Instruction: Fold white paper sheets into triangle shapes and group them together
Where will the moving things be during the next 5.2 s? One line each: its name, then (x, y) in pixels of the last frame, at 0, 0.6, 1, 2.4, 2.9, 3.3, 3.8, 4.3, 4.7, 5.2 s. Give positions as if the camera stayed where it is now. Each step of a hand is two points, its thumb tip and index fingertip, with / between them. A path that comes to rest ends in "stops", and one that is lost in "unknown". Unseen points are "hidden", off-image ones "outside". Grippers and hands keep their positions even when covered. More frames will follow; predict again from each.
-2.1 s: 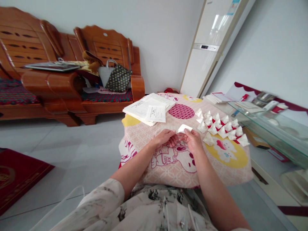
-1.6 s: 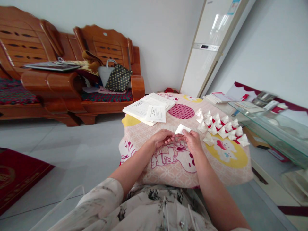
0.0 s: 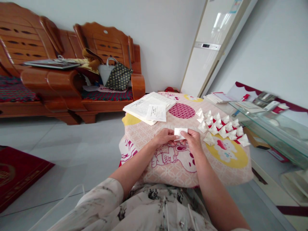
small folded white paper: (180, 133) (177, 133) (177, 135) (176, 134) (176, 134) (174, 134) (174, 133) (176, 141) (181, 133) (181, 133)
left hand: (181, 137)/(178, 139) (180, 136)/(179, 133) (179, 132)/(177, 134) (176, 128)/(174, 132) (176, 129)/(174, 131) (174, 127)/(171, 130) (172, 126)/(169, 130) (179, 135)/(175, 135) (179, 132)/(174, 133) (178, 130)/(173, 134)
right hand: (181, 131)/(181, 135) (180, 134)/(182, 140) (180, 134)/(184, 140) (181, 131)/(182, 129) (179, 134)/(181, 137) (180, 133)/(180, 137) (174, 138)/(175, 142) (179, 134)/(179, 137) (185, 130)/(184, 132) (186, 130)/(184, 132)

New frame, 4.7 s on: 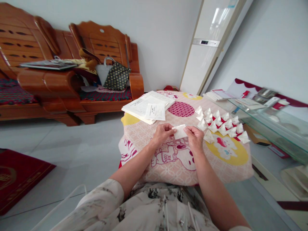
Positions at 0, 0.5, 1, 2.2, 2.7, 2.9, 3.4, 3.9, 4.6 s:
small folded white paper: (180, 132) (180, 131) (180, 132) (182, 129) (179, 130) (182, 132) (182, 138) (180, 138) (179, 140)
left hand: (178, 130)/(173, 132) (177, 129)/(173, 132) (179, 130)/(174, 135) (176, 131)/(174, 135) (175, 122)/(174, 125) (177, 130)/(180, 131) (178, 143)/(182, 143) (179, 140)/(180, 143) (173, 137)/(174, 139)
right hand: (185, 128)/(183, 130) (185, 128)/(184, 130) (185, 128)/(184, 131) (187, 128)/(187, 131) (181, 137)/(182, 140) (182, 138)/(182, 140) (187, 141)/(186, 144) (182, 142)/(182, 145) (183, 139)/(186, 143)

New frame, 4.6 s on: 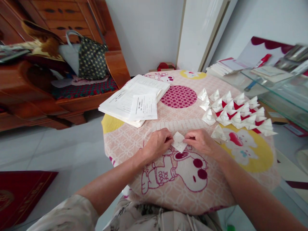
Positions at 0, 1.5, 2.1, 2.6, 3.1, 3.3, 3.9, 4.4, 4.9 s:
left hand: (171, 140)/(172, 143) (173, 138)/(169, 141) (177, 144)/(181, 145) (177, 149)/(180, 147) (176, 149)/(180, 147) (177, 148)/(180, 147) (177, 148)/(179, 147) (164, 136)/(170, 136) (166, 137)/(172, 137)
right hand: (184, 140)/(188, 145) (183, 137)/(187, 142) (182, 135)/(187, 142) (186, 137)/(192, 144) (186, 136)/(191, 143) (185, 137)/(188, 141) (187, 132)/(186, 132) (179, 140)/(179, 138) (174, 141)/(178, 139)

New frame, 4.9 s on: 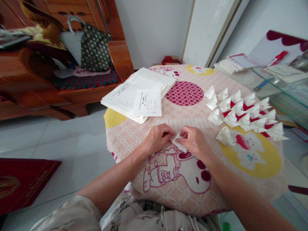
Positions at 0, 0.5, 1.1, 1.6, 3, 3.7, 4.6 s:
small folded white paper: (179, 142) (177, 138) (183, 140) (185, 134) (180, 139) (183, 136) (184, 136)
left hand: (169, 135)/(175, 136) (169, 135)/(175, 136) (182, 137)/(183, 132) (187, 131)/(183, 131) (172, 137)/(180, 135) (179, 143)/(179, 147) (181, 140)/(184, 133)
right hand: (178, 139)/(181, 138) (175, 138)/(179, 137) (189, 125)/(190, 133) (187, 130)/(190, 136) (186, 142)/(181, 142) unknown

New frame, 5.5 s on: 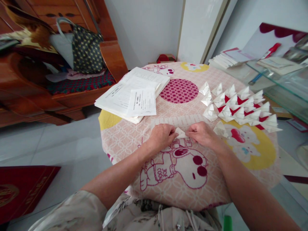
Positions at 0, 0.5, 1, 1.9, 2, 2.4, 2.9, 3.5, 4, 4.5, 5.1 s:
small folded white paper: (180, 133) (180, 133) (181, 133) (182, 133) (180, 133) (175, 134) (174, 134) (172, 136) (179, 132) (179, 134) (179, 136)
left hand: (176, 133)/(172, 136) (175, 134)/(172, 136) (175, 134)/(172, 136) (176, 134)/(173, 136) (176, 133)/(173, 136) (171, 133)/(169, 137) (170, 135)/(168, 138) (166, 135)/(168, 135) (174, 136)/(171, 137) (176, 133)/(173, 141) (178, 144)/(173, 144)
right hand: (186, 133)/(191, 139) (187, 134)/(190, 138) (185, 130)/(186, 131) (189, 135)/(189, 136) (185, 133)/(183, 134) (179, 136)/(179, 135) (177, 136)/(178, 136) (175, 136)/(176, 137) (182, 130)/(184, 129) (180, 137)/(184, 142) (178, 140)/(184, 145)

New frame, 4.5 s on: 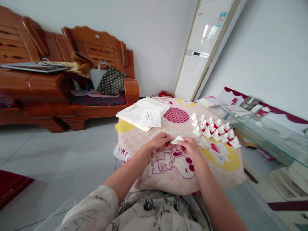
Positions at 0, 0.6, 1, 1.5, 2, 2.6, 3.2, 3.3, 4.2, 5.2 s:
small folded white paper: (177, 140) (177, 141) (178, 142) (174, 147) (175, 139) (176, 139) (177, 138) (177, 138) (176, 140) (175, 142)
left hand: (175, 139)/(172, 146) (175, 148)/(172, 148) (174, 147)/(171, 148) (177, 142)/(173, 144) (174, 136)/(171, 139) (175, 136)/(172, 139) (173, 136)/(172, 138) (174, 137)/(172, 138) (176, 137)/(175, 140) (175, 139)/(172, 143)

